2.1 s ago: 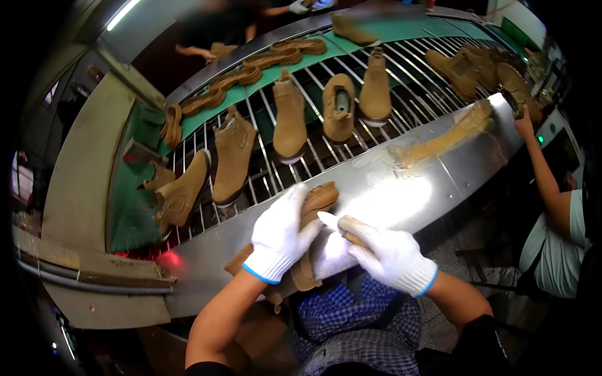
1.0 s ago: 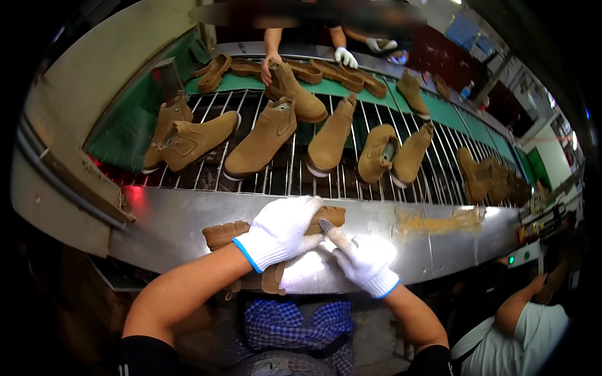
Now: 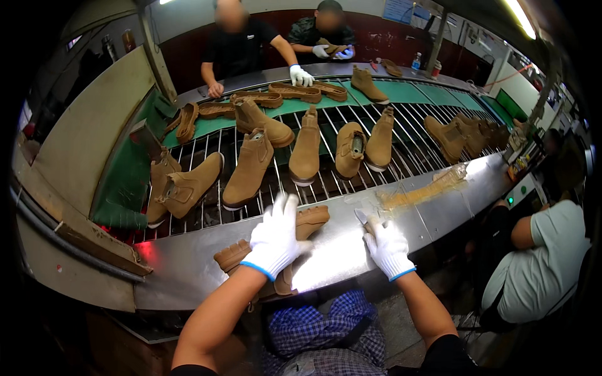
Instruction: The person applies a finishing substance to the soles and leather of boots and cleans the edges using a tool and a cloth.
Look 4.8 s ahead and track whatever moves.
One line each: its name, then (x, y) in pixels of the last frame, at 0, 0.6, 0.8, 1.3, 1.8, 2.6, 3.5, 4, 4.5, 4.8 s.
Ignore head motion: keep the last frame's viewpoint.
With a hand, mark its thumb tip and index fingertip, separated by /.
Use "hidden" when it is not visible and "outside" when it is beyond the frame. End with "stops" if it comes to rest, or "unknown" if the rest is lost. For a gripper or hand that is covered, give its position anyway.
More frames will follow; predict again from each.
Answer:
wooden-handled knife: (368, 227) (362, 238) stops
tan boot with sole: (275, 246) (312, 291) (308, 310) (314, 314) (344, 274) (422, 138) stops
brown rubber sole: (326, 89) (326, 89) (326, 89) (326, 89) (326, 89) (326, 89) (336, 84) (318, 172) (259, 258) (255, 255)
brown rubber sole: (295, 92) (295, 92) (295, 92) (295, 92) (295, 92) (295, 92) (290, 107) (233, 130) (191, 271) (191, 271)
left hand: (310, 243)/(293, 202) (264, 228)/(300, 231) (274, 239)/(298, 250) (284, 260)/(300, 251) (256, 280)/(268, 257) (219, 184)/(212, 168) (303, 123)/(300, 119) (234, 166)/(233, 137) (214, 322)/(210, 306) (268, 289)/(258, 271)
right hand: (370, 238)/(373, 221) (338, 297)/(314, 293) (333, 316)/(314, 304) (335, 302)/(305, 308) (358, 271)/(323, 275) (351, 166)/(353, 152) (349, 84)/(349, 96) (325, 245)/(340, 215) (349, 199)/(357, 183) (384, 153)/(379, 157)

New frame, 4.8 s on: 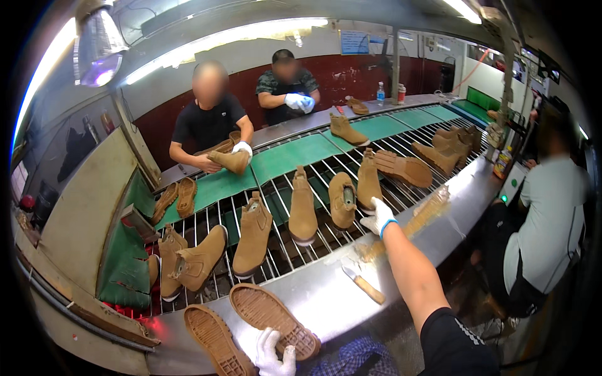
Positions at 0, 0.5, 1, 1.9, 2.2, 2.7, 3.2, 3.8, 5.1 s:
tan suede boot upper: (369, 182) (376, 177) (434, 232) (426, 259) (426, 259) (426, 259) (426, 259) (426, 259) (473, 282)
tan suede boot upper: (302, 207) (302, 207) (302, 207) (302, 207) (302, 207) (308, 219) (143, 335) (151, 342) (151, 342)
brown rubber sole: (274, 321) (267, 317) (269, 319) (267, 318) (263, 319) (245, 323) (245, 323) (262, 318) (323, 370)
left hand: (292, 348)/(279, 334) (283, 341)/(276, 331) (282, 339)/(275, 329) (277, 341)/(272, 332) (279, 340)/(273, 333) (309, 324)/(280, 299) (176, 373)/(155, 340) (127, 362)/(129, 355) outside/(332, 349)
right hand: (373, 196)/(368, 201) (396, 184)/(393, 188) (435, 181)/(437, 179) (344, 301)/(342, 283) (309, 246)/(306, 221) (320, 216)/(334, 203) outside/(252, 345) (284, 364)/(276, 344) (489, 323)/(458, 296)

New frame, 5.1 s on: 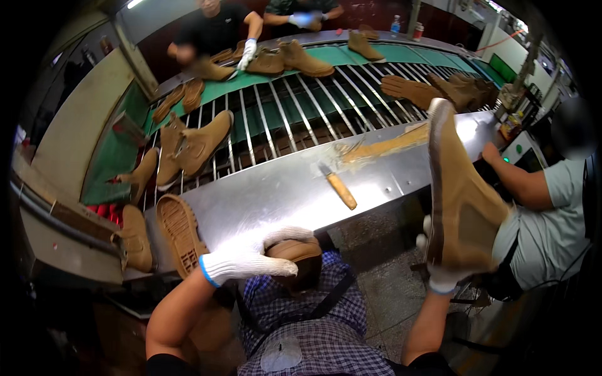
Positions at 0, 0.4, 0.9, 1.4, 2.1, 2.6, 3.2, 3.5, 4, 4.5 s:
tan suede boot upper: (461, 193) (361, 293) (340, 300) (326, 300) (328, 302) (327, 302) (327, 298) (331, 300) (316, 287) (263, 287)
brown rubber sole: (296, 263) (298, 251) (292, 279) (287, 259) (294, 261) (295, 259) (299, 264) (301, 266) (295, 246) (254, 241)
left hand: (296, 273)/(307, 236) (298, 248)/(309, 211) (288, 238)/(307, 239) (290, 220)/(312, 219) (295, 218)/(308, 225) (303, 216)/(319, 222) (312, 230)/(331, 229) (317, 229)/(338, 230) (297, 215)/(323, 217) (236, 217)/(260, 227)
right hand: (475, 246)/(444, 206) (364, 285)/(335, 285) (356, 285)/(333, 289) (343, 290)/(324, 292) (345, 297)/(330, 296) (345, 296)/(330, 296) (345, 296)/(332, 297) (348, 296)/(334, 301) (332, 283)/(323, 288) (306, 241)/(310, 224)

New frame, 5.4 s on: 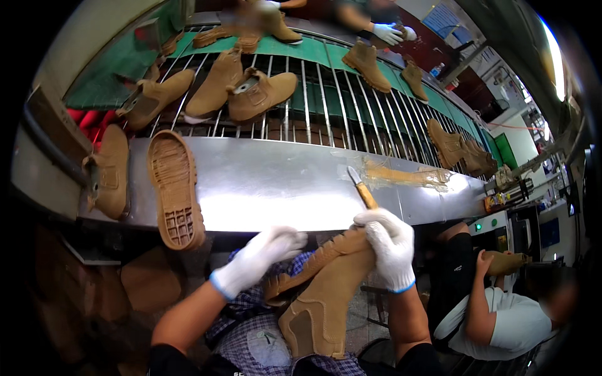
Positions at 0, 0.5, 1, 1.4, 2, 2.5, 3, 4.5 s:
tan suede boot upper: (325, 301) (230, 180) (236, 169) (229, 201) (292, 190) (328, 189) (375, 200) (277, 284)
brown rubber sole: (315, 264) (286, 159) (314, 138) (312, 152) (374, 173) (369, 181) (381, 185) (306, 271)
left hand: (282, 237)/(295, 231) (237, 220)/(226, 155) (223, 211)/(197, 138) (215, 251)/(179, 169) (282, 231)/(280, 158) (301, 227)/(295, 158) (336, 235)/(345, 170) (263, 355)/(281, 350)
right hand: (370, 224)/(359, 218) (342, 231)/(340, 171) (351, 149)/(296, 113) (338, 157)/(308, 128) (414, 193)/(397, 136) (383, 222)/(380, 159) (391, 228)/(399, 206) (315, 347)/(319, 341)

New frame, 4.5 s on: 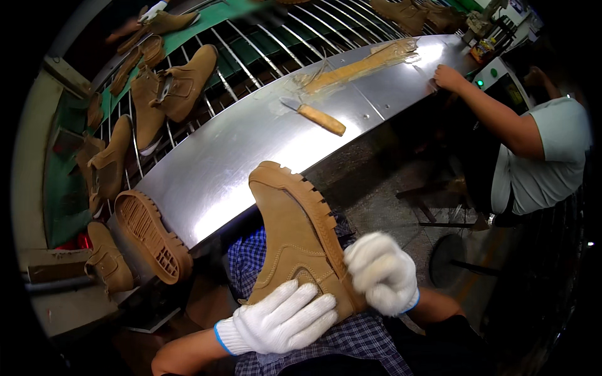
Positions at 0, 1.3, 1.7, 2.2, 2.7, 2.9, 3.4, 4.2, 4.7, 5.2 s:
tan suede boot upper: (293, 246) (296, 257) (300, 257) (302, 250) (299, 247) (302, 247) (298, 249) stops
left hand: (319, 321)/(331, 310) (313, 277)/(282, 260) (307, 264)/(285, 253) (303, 230)/(283, 234) (302, 230)/(281, 234) (300, 226)/(286, 232) (302, 231)/(286, 231) (310, 255)/(277, 232) (308, 252)/(277, 231) (306, 250)/(277, 230)
right hand: (359, 294)/(361, 287) (331, 279)/(352, 265) (332, 261)/(347, 246) (296, 196)/(323, 201) (291, 198)/(326, 194) (306, 199)/(333, 206) (301, 206)/(338, 195) (315, 225)/(331, 217) (314, 237)/(336, 230) (325, 260)/(334, 219)

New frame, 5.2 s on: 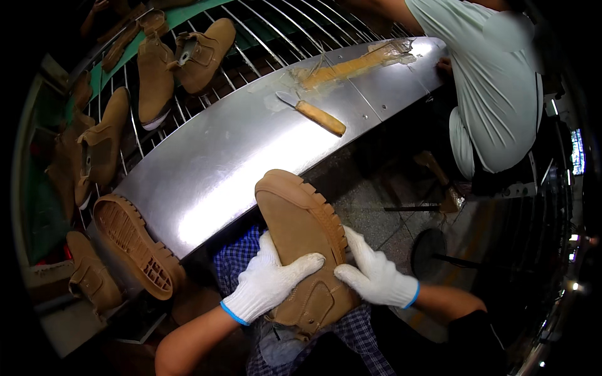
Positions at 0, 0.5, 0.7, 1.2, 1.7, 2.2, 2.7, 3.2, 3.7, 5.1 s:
wooden-handled knife: (314, 115) (314, 115) (314, 115) (319, 105) (240, 201) (212, 185) (195, 208) (214, 202) (247, 153) (249, 125)
tan suede boot upper: (303, 254) (305, 256) (301, 261) (199, 173) (205, 179) (215, 180) (216, 167) (223, 165) (216, 170) (219, 176)
brown rubber sole: (327, 221) (322, 224) (319, 224) (206, 146) (200, 148) (203, 154) (203, 149) (208, 145) (202, 133) (224, 103)
left hand: (318, 258)/(278, 234) (312, 255)/(280, 232) (296, 244)/(286, 217) (230, 190)/(210, 174) (196, 206)/(144, 157) (220, 205)/(156, 183) (208, 207)/(151, 189) (213, 210)/(161, 190) (206, 204)/(182, 178) (240, 130)/(212, 99)
right hand: (338, 269)/(343, 225) (318, 225)/(331, 226) (316, 205)/(306, 196) (324, 118)/(323, 102) (255, 207)/(247, 177) (215, 198)/(234, 180) (200, 217)/(215, 206) (240, 219)/(249, 189) (258, 168)/(276, 148) (247, 140)/(256, 134)

